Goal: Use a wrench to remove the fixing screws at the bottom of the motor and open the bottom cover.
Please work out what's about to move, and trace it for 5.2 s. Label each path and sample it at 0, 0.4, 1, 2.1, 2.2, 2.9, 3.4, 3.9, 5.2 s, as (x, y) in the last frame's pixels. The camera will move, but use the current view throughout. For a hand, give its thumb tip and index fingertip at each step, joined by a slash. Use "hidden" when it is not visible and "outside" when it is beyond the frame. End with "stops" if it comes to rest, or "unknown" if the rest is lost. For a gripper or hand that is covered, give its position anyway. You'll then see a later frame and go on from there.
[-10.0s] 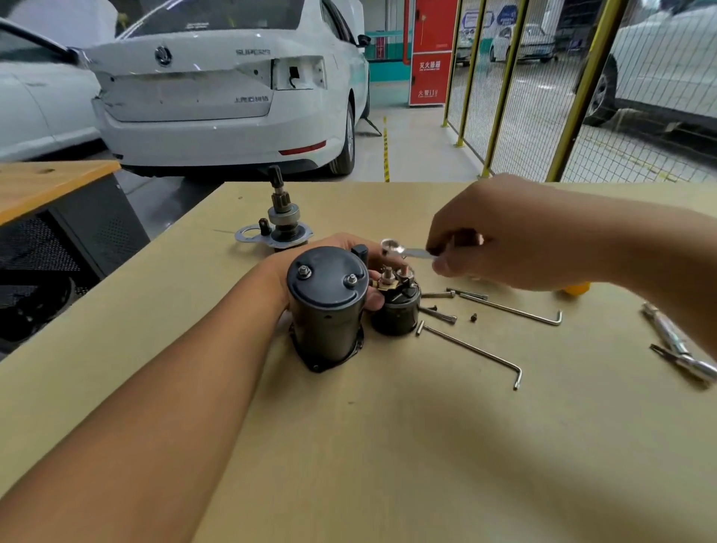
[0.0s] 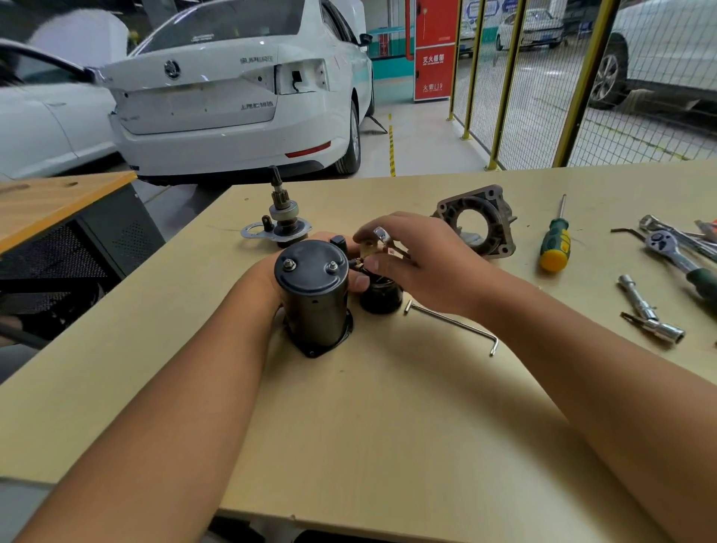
black cylindrical motor body: hidden (317, 296) (322, 292) (338, 289) (336, 287) (350, 283) (371, 288) (431, 302) (439, 299)
small black solenoid switch: hidden (380, 286) (384, 280) (395, 280) (395, 280) (395, 280) hidden hidden hidden
silver combination wrench: (399, 250) (409, 266) (390, 230) hidden hidden (541, 215) (603, 268) (596, 296) (596, 296)
socket with extension bar: (637, 298) (637, 298) (637, 298) (637, 298) (637, 298) (637, 298) (637, 298) (637, 298) (548, 199)
right hand: (369, 256)/(356, 238) (368, 282)/(367, 246) (386, 246)/(399, 248) (372, 233)/(388, 251) (371, 236)/(397, 260) (458, 179)/(453, 177) (594, 187)/(585, 176) (602, 211)/(589, 200) (547, 193)/(542, 204)

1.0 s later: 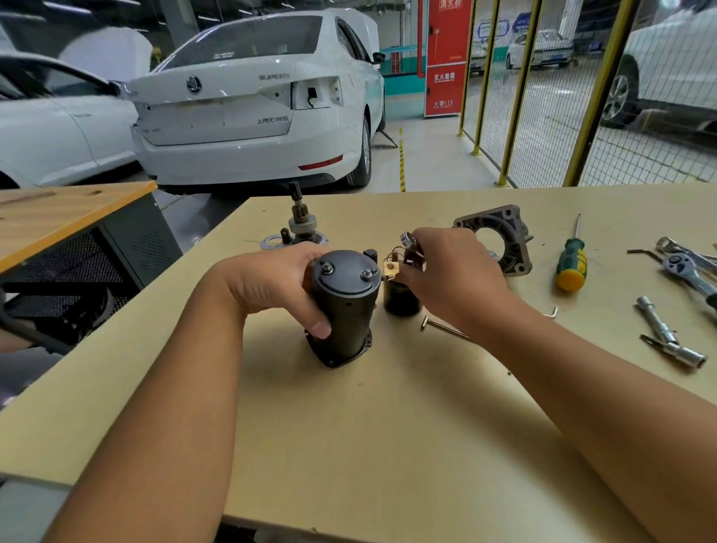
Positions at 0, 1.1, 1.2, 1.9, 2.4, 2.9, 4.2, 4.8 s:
black cylindrical motor body: (342, 306) (359, 303) (358, 301) (370, 297) (391, 303) (451, 319) (459, 316) (458, 313)
silver combination wrench: (412, 247) hidden hidden (567, 240) (623, 290) (616, 318) stops
socket with extension bar: (656, 320) (656, 320) (656, 320) (656, 320) (656, 320) (656, 320) (569, 223) (532, 238)
left hand: (326, 336)/(361, 291) (365, 319)/(396, 281) (364, 316)/(395, 280) (373, 311)/(410, 278) (391, 319)/(428, 284) (455, 342)/(485, 295) (465, 340)/(490, 290) (468, 331)/(490, 284)
right hand: (404, 262)/(418, 264) (396, 250)/(409, 268) (394, 253)/(418, 277) (480, 200)/(475, 199) (611, 209)/(602, 198) (618, 232)/(606, 222) (568, 216)/(562, 226) (519, 240)/(502, 223)

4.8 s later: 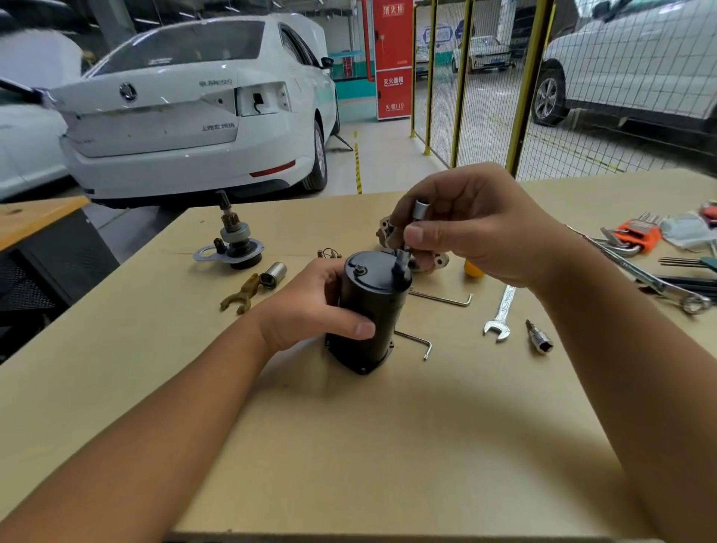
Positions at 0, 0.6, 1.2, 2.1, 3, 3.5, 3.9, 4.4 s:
socket with extension bar: (410, 235) (400, 228) (403, 231) (406, 235) (390, 240) (392, 238) (392, 231) (392, 231)
left hand: (373, 325)/(397, 280) (375, 311)/(393, 274) (393, 319)/(402, 283) (380, 317)/(396, 281) stops
right hand: (406, 238)/(393, 223) (406, 183)/(397, 206) (406, 145)/(428, 205) (395, 214)/(401, 215) (395, 192)/(390, 218) (401, 186)/(387, 206) stops

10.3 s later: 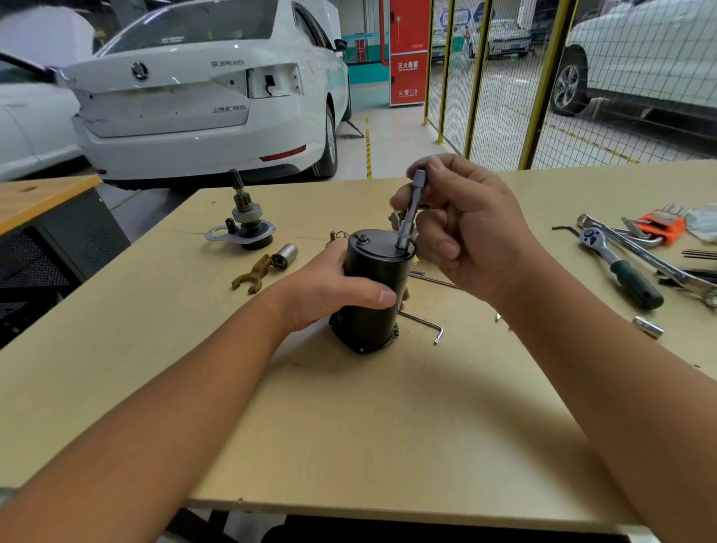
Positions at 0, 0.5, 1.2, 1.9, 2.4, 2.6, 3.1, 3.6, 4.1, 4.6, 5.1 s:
black cylindrical motor body: (371, 290) (371, 290) (370, 290) (353, 287) (350, 287) (350, 287) (352, 291) (350, 289) stops
socket with extension bar: (410, 209) (409, 210) (413, 198) (424, 259) (422, 260) (427, 262) (437, 242) (406, 224) (401, 224) hidden hidden
left hand: (394, 295)/(407, 262) (393, 293)/(405, 263) (390, 292)/(406, 260) (368, 289)/(394, 261) (366, 288)/(387, 262) (366, 292)/(385, 262) (364, 286)/(375, 219) (361, 271)/(367, 216) (358, 262)/(363, 215) (355, 267)/(352, 225) (357, 265)/(339, 228)
right hand: (428, 169)/(416, 180) (423, 164)/(404, 178) (435, 156)/(409, 167) (425, 226)/(416, 240) (430, 230)/(420, 239) (430, 233)/(428, 244) (435, 202)/(424, 222) (361, 224)/(370, 235) (373, 225)/(369, 237) (372, 216)/(370, 237) (369, 215)/(365, 234)

